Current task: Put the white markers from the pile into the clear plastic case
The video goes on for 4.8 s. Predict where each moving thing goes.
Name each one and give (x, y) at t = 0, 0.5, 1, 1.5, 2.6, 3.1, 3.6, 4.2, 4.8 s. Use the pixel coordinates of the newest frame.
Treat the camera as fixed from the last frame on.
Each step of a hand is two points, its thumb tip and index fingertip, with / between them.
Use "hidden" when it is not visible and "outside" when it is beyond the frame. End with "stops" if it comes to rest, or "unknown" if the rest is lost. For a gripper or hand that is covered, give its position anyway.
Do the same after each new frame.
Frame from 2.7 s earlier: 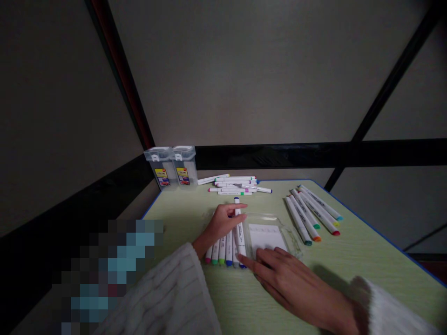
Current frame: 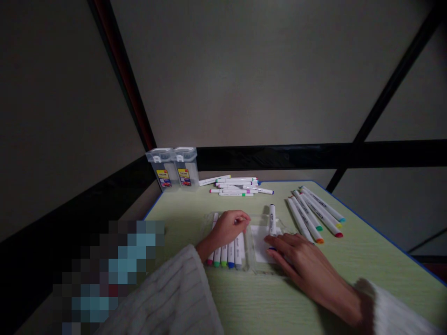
white marker with blue cap: (272, 226) (285, 222) (290, 217) stops
right hand: (271, 251)/(264, 247) (279, 238)/(277, 235) (285, 237)/(286, 234) (292, 240)/(292, 235) (295, 238)/(294, 232) (295, 239)/(295, 234) (295, 239)/(296, 234) (295, 240)/(295, 232) (294, 239)/(293, 235)

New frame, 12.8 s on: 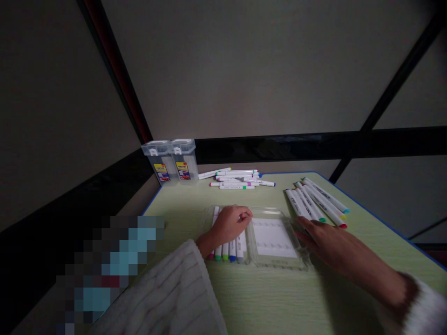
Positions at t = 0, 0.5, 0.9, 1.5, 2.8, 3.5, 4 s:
white marker with blue cap: (295, 207) (295, 207) (295, 207) (295, 207) (289, 218) (294, 210) (293, 208)
right hand: (300, 233)/(297, 226) (299, 233)/(296, 227) (299, 232)/(296, 227) (301, 232)/(297, 228) (287, 240)/(290, 250) (300, 231)/(300, 238) (301, 228)/(305, 236)

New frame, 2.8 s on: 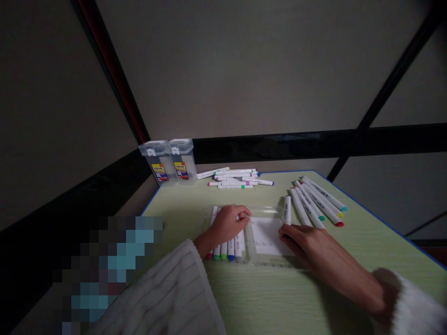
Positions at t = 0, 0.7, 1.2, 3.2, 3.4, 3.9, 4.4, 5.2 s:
white marker with blue cap: (287, 217) (292, 209) (291, 207) (295, 210) stops
white marker with dark purple end and gray tip: (261, 181) hidden hidden hidden hidden hidden hidden (250, 217)
left hand: (247, 219)/(251, 218) (246, 218)/(252, 218) (247, 218)/(251, 218) (246, 220)/(251, 220) (245, 219)/(251, 221) (245, 219)/(251, 220) (244, 219)/(250, 219) (228, 218)/(232, 216)
right hand: (285, 239)/(287, 249) (297, 230)/(298, 237) (299, 227)/(303, 234) unknown

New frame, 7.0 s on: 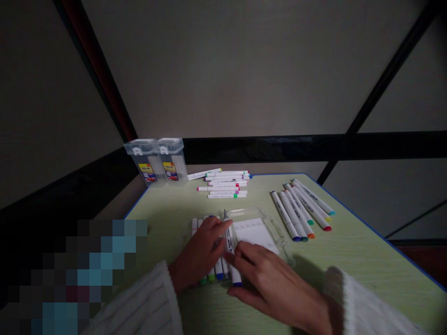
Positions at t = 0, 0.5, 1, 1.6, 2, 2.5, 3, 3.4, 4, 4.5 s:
white marker with dark purple end and gray tip: (231, 248) (229, 247) (229, 247) (229, 247) (229, 245) (228, 240) (227, 236) (227, 238) (228, 239) (231, 238)
left hand: (224, 239)/(236, 221) (223, 237)/(236, 232) (223, 238)/(235, 235) (221, 239)/(235, 230) (221, 238)/(234, 228) (221, 239)/(233, 227) (222, 239)/(235, 227) stops
right hand: (231, 292)/(224, 265) (235, 291)/(222, 261) (235, 288)/(223, 266) (232, 286)/(223, 269) (234, 281)/(220, 261) (238, 273)/(225, 268) (234, 287)/(220, 261) (234, 281)/(219, 258) (234, 279)/(220, 259) (235, 270)/(238, 270)

